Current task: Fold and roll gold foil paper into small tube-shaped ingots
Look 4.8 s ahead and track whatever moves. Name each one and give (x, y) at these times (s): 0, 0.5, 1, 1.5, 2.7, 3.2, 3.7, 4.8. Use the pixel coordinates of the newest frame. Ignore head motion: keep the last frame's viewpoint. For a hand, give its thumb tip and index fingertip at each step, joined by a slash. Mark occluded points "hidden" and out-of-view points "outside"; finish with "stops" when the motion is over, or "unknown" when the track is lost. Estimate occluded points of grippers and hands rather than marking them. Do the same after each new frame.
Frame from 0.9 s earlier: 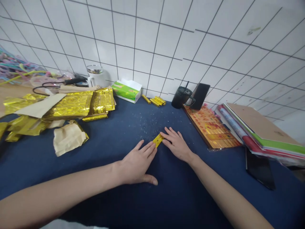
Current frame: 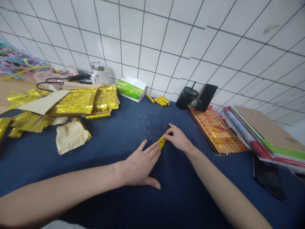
right hand: (165, 135)/(166, 136) (166, 134)/(166, 136) (163, 133)/(165, 135) (166, 138)/(164, 136) (167, 138)/(168, 139) (167, 138)/(169, 139) (166, 134)/(163, 126) (167, 125)/(166, 121)

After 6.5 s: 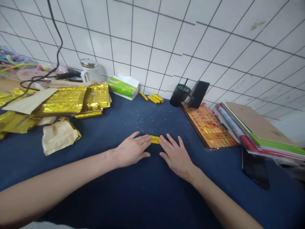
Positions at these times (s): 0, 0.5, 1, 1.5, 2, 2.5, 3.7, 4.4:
folded gold foil strip: (154, 139) (155, 139) (156, 138) (154, 140) (155, 140) (155, 139) (154, 138) (155, 129)
left hand: (149, 155)/(153, 143) (148, 147)/(152, 144) (155, 170)/(156, 149) (155, 173)/(157, 148) (148, 149)/(153, 145) (150, 146)/(150, 145) (149, 140)/(148, 138) (154, 128)/(147, 126)
right hand: (161, 153)/(158, 140) (163, 148)/(158, 142) (162, 146)/(160, 134) (157, 150)/(155, 134) (165, 145)/(159, 138) (163, 141)/(159, 140) (161, 137)/(162, 138) (161, 131)/(159, 136)

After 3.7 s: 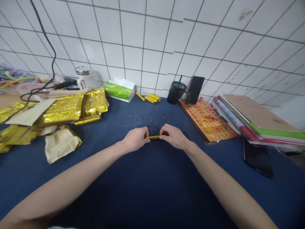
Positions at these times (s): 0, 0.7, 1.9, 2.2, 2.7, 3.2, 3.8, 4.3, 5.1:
folded gold foil strip: (153, 137) (153, 129) (155, 125) (156, 126) (156, 128) (155, 127) (161, 125) (168, 131) (157, 128)
left hand: (148, 140)/(147, 138) (151, 128)/(145, 127) (161, 124)/(159, 123) (161, 125)/(159, 125) (163, 128)/(157, 127) (160, 120)/(155, 124) (158, 128)/(153, 130) (163, 134)/(157, 135) (153, 125)/(149, 127)
right hand: (160, 137)/(161, 137) (159, 130)/(158, 136) (154, 134)/(156, 142) (155, 135)/(158, 144) (155, 136)/(157, 145) (154, 136)/(158, 145) (169, 120)/(169, 129) (159, 129)/(162, 139) (164, 125)/(163, 138)

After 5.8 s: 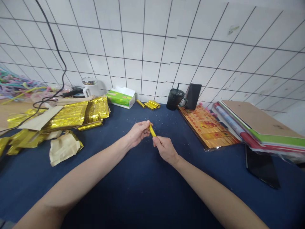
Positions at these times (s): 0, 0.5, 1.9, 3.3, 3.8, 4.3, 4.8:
folded gold foil strip: (153, 132) (152, 132) (157, 145) (151, 134) (152, 131) (153, 130) (151, 132)
left hand: (152, 123)/(152, 128) (155, 128)/(152, 129) (158, 133)/(155, 138) (148, 122)/(149, 126) (156, 129)/(150, 131) (159, 136)/(156, 136) (155, 128)/(149, 129)

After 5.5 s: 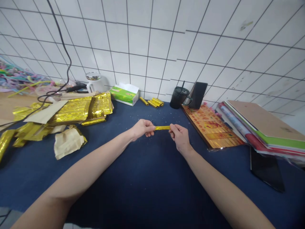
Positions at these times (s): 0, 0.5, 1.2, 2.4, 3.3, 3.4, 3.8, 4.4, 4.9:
folded gold foil strip: (162, 128) (165, 127) (168, 131) (159, 130) (162, 146) (162, 147) (158, 133) (156, 129) (160, 140)
left hand: (157, 127)/(152, 129) (162, 134)/(158, 137) (165, 138)/(160, 140) (155, 123)/(153, 133) (160, 134)/(158, 138) (161, 134)/(157, 138) (156, 125)/(153, 130) (153, 120)/(148, 129) (156, 131)/(153, 135)
right hand: (169, 125)/(169, 133) (168, 126)/(168, 135) (165, 128)/(170, 139) (164, 133)/(163, 135) (156, 137)/(158, 145) (156, 137)/(158, 146) (157, 135)/(159, 146) (161, 134)/(164, 139) (159, 132)/(158, 141)

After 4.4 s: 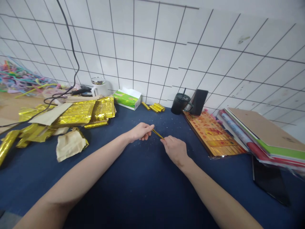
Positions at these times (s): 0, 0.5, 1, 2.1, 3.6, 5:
folded gold foil strip: (158, 134) (161, 145) (165, 153) hidden (166, 155) (153, 130)
left hand: (155, 125)/(150, 135) (158, 137)/(154, 141) (162, 139)/(158, 146) (159, 141)/(156, 146) (159, 138)/(158, 144) (152, 121)/(148, 126)
right hand: (162, 140)/(166, 145) (161, 138)/(159, 147) (158, 143)/(158, 150) (158, 144)/(160, 150) (157, 143)/(159, 153) (167, 134)/(163, 147)

